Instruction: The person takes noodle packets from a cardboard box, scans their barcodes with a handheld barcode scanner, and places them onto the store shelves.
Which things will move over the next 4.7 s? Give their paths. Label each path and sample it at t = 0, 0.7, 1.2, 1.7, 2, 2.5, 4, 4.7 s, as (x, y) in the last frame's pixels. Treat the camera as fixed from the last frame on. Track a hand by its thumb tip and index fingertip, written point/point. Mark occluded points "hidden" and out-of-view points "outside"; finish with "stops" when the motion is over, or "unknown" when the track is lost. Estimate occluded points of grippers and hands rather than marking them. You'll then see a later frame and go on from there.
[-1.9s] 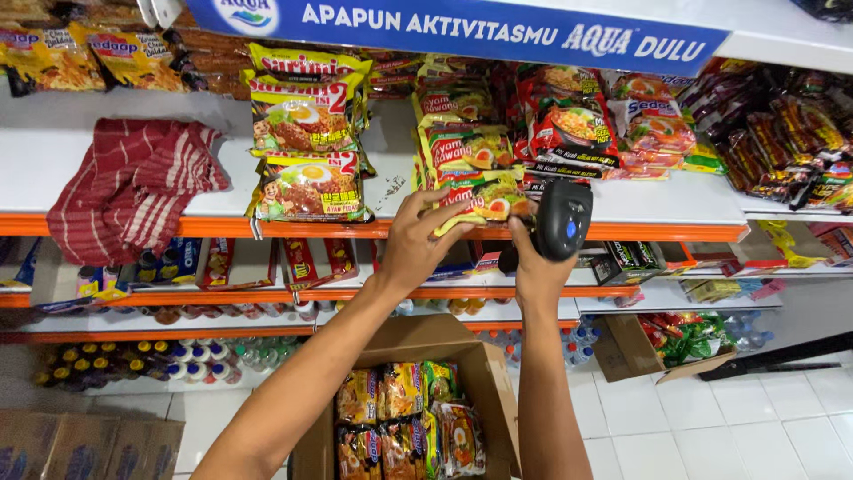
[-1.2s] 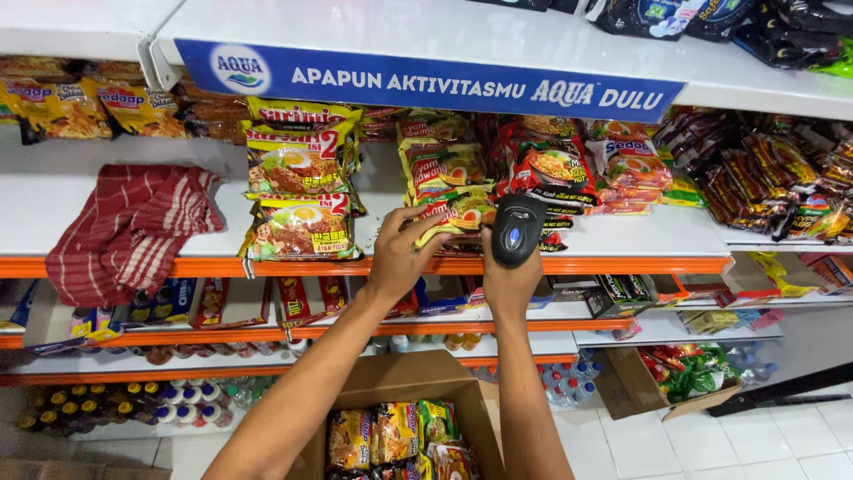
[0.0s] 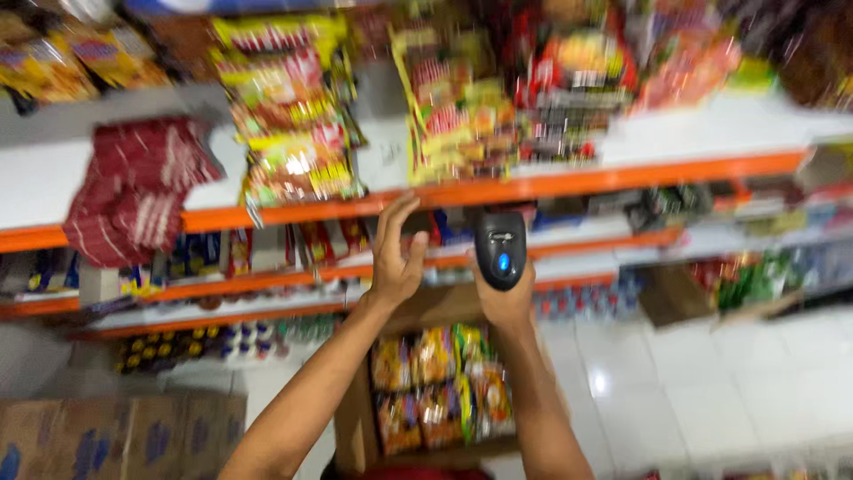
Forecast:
black handheld barcode scanner: (501, 248) (532, 343) (477, 361) (530, 346) (518, 345) (520, 345) (480, 428) (437, 426)
green Sedaap Soto noodle packet: hidden (487, 381) (489, 371) (491, 361) (477, 368) (464, 378) (414, 406) (376, 377)
left hand: (424, 234)/(410, 205) (385, 375)/(394, 342) (390, 368)/(400, 338) (425, 367)/(423, 346) (457, 370)/(455, 353) (450, 381)/(443, 354) (379, 387)/(400, 404) (355, 398)/(366, 379)
right hand: (468, 253)/(485, 240) (513, 352)/(514, 348) (484, 383)/(495, 360) (505, 370)/(514, 357) (497, 372)/(504, 352) (491, 366)/(500, 348) (447, 433)/(461, 416) (395, 434)/(415, 420)

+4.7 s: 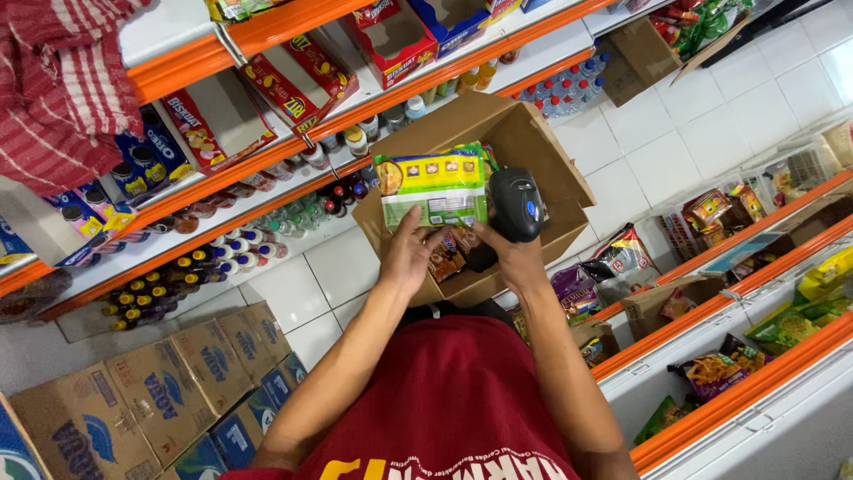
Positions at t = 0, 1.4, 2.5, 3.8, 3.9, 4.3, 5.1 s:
black handheld barcode scanner: (514, 205) (478, 216) (597, 112) (515, 94) (504, 93) (481, 97) (636, 55)
green Sedaap Soto noodle packet: (431, 188) (405, 130) (541, 126) (442, 140) (436, 145) (419, 155) (563, 47)
left hand: (419, 213)/(415, 198) (418, 163)/(410, 145) (511, 142)/(500, 116) (401, 177)/(380, 163) (396, 187)/(365, 172) (376, 195)/(380, 191) (512, 75)/(513, 78)
right hand: (474, 228)/(488, 209) (452, 237)/(453, 222) (576, 130)/(564, 109) (488, 129)/(493, 108) (482, 130)/(485, 109) (463, 133)/(462, 117) (604, 69)/(610, 57)

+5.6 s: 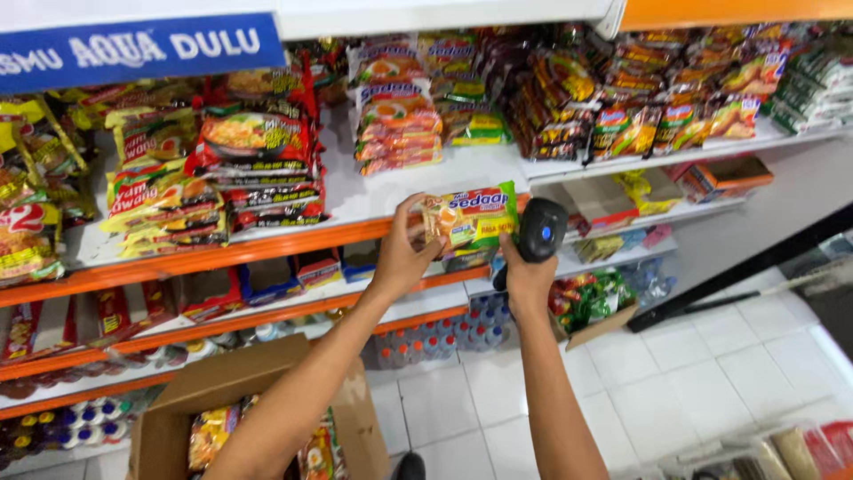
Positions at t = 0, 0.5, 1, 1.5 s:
black handheld barcode scanner: (540, 231) (518, 173) (529, 170) (391, 430)
green Sedaap Soto noodle packet: (471, 219) (477, 166) (493, 145) hidden
left hand: (440, 241)/(417, 202) (468, 194)/(468, 161) (470, 195)/(468, 164) (291, 473)/(300, 472)
right hand: (503, 238)/(513, 236) (510, 189)/(524, 172) (519, 192)/(543, 163) (373, 447)/(374, 432)

